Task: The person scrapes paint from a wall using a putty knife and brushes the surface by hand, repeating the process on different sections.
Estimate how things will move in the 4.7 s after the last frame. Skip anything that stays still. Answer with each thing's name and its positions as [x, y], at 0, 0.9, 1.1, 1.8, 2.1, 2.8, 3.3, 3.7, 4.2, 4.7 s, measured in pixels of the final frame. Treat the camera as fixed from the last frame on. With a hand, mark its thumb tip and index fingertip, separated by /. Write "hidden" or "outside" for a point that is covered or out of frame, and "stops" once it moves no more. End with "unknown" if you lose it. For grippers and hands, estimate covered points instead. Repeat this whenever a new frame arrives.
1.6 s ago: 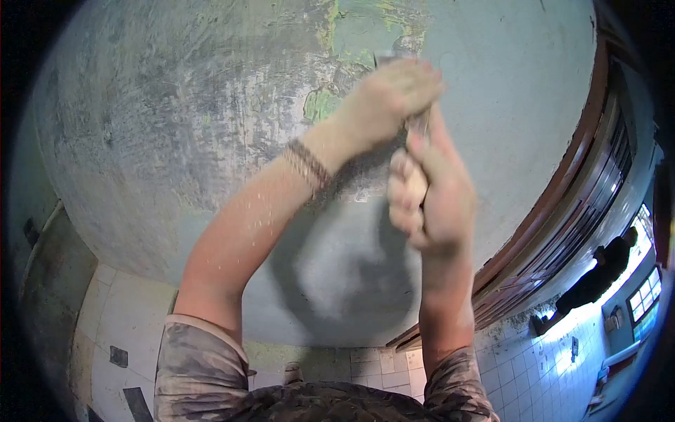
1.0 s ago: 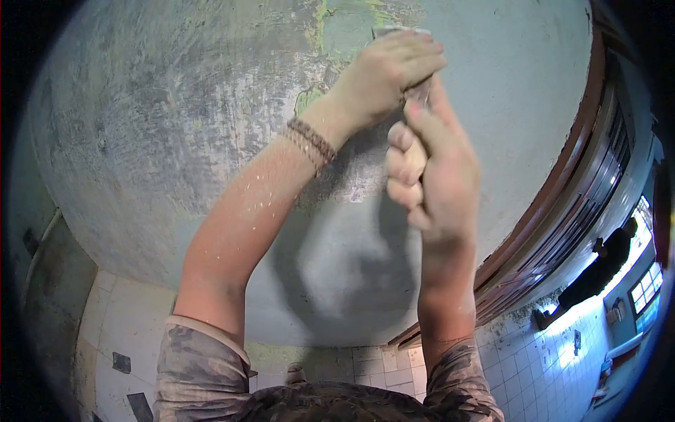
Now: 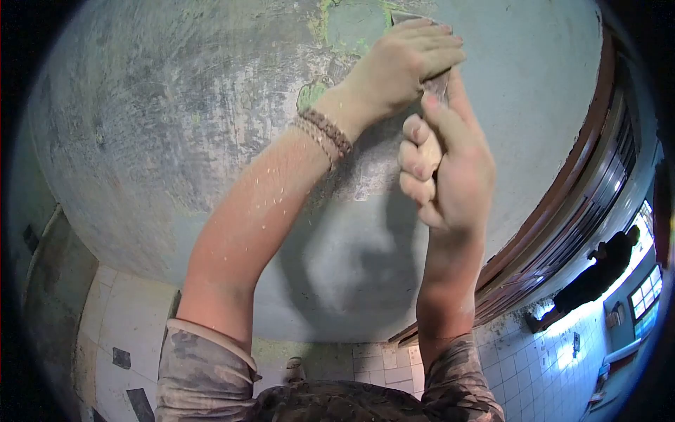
putty knife with wooden handle: [433, 91] [437, 91] [438, 109] [437, 72] [431, 81] [422, 97] [402, 174] [410, 158] [412, 102] [398, 102]
left hand: [450, 71]/[466, 58] [448, 74]/[465, 56] [446, 87]/[463, 70] [439, 69]/[461, 49] [441, 66]/[456, 50] [436, 74]/[452, 59] [420, 148]/[435, 127] [423, 133]/[440, 115] [425, 84]/[443, 61] [416, 84]/[432, 60]
right hand: [433, 102]/[433, 72] [436, 103]/[437, 69] [441, 120]/[436, 85] [439, 98]/[430, 74] [430, 96]/[438, 58] [423, 110]/[430, 78] [395, 192]/[408, 151] [412, 175]/[421, 132] [409, 125]/[419, 94] [393, 122]/[403, 85]

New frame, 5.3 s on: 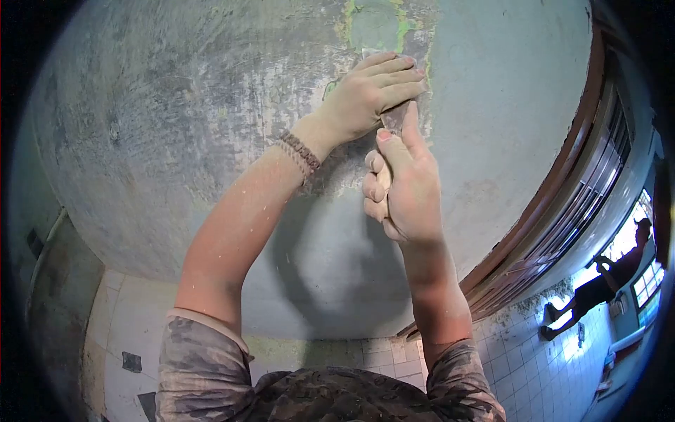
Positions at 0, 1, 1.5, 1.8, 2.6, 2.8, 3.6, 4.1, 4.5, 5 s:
putty knife with wooden handle: [391, 124] [366, 102] [386, 40] [374, 234] [512, 76] [478, 31] [468, 37] [488, 37] [516, 39] [516, 22]
left hand: [405, 100]/[422, 81] [386, 79]/[405, 57] [401, 30]/[422, 11] [374, 217]/[392, 201] [437, 120]/[442, 44] [396, 61]/[380, 13] [446, 41]/outside [446, 39]/[414, 1] [439, 18]/outside [419, 5]/outside
right hand: [389, 129]/[397, 104] [357, 102]/[375, 81] [375, 45]/[405, 37] [366, 245]/[371, 224] [592, 60]/[575, 69] [561, 16]/[552, 30] [521, 12]/[523, 33] [541, 13]/[537, 28] [567, 32]/[568, 52] [570, 15]/[569, 29]

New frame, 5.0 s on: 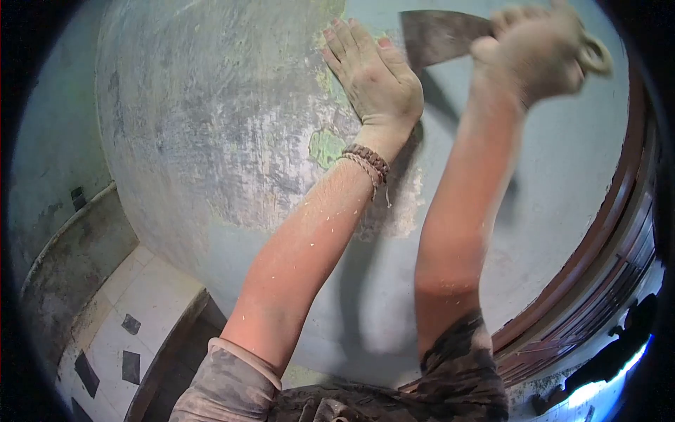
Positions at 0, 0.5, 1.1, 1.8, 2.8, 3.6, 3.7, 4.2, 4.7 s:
putty knife with wooden handle: [480, 35] [455, 31] [428, 42] [437, 34] [435, 29] [387, 23] [411, 14] [450, 23] [493, 50]
left hand: [388, 44]/[352, 22] [382, 45]/[345, 24] [381, 49]/[348, 27] [379, 48]/[345, 25] [368, 41]/[336, 20] [364, 45]/[333, 24] [362, 44]/[332, 24] [358, 48]/[327, 27] [345, 57]/[320, 36]
right hand: outside/[552, 19] outside/[525, 15] outside/[514, 19] outside/[519, 9] outside/[520, 2] outside outside outside [541, 23]/[539, 50]

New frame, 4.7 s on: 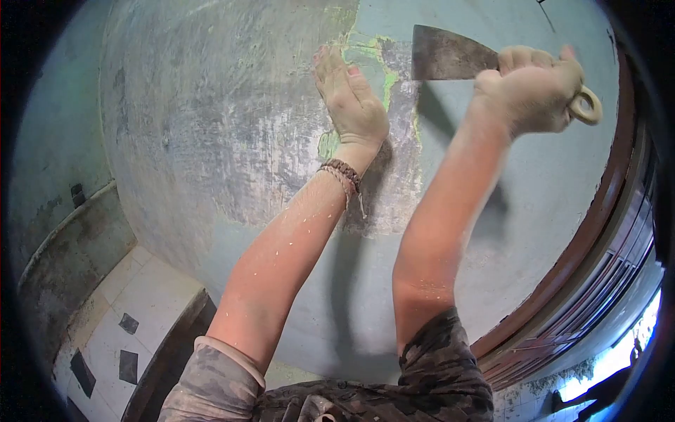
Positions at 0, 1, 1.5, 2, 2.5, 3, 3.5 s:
putty knife with wooden handle: [487, 63] [471, 50] [446, 45] [340, 297] [375, 372] [319, 329] [188, 102]
left hand: [357, 66]/[333, 45] [341, 56]/[321, 36] [276, 49]/[263, 29] [309, 107]/[293, 81] [427, 156]/[433, 107] [260, 95]/[270, 61] [224, 134]/[234, 96]
right hand: [530, 39]/[527, 63] [507, 23]/[504, 38] [457, 20]/[466, 23] [353, 278]/[354, 286] [377, 360]/[371, 371] [322, 318]/[323, 328] [145, 112]/[167, 108]

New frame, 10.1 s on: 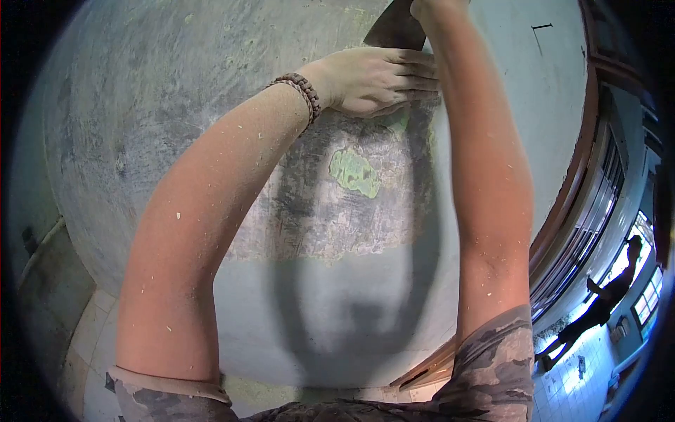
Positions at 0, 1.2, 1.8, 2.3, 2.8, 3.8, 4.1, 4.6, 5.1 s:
putty knife with wooden handle: [406, 13] [408, 10] [427, 4] [421, 5] [482, 34] [473, 112] [389, 267] [367, 278] [423, 137]
left hand: [401, 102]/[428, 90] [388, 98]/[412, 88] [396, 97]/[421, 85] [398, 96]/[428, 82] [383, 160]/[416, 150] [357, 119]/[359, 72] [360, 229]/[363, 242] [375, 242]/[378, 236] [404, 128]/[438, 102]
right hand: outside outside outside outside outside [500, 54]/[495, 83] [382, 263]/[388, 272] [341, 347]/[363, 300] [414, 177]/[430, 140]

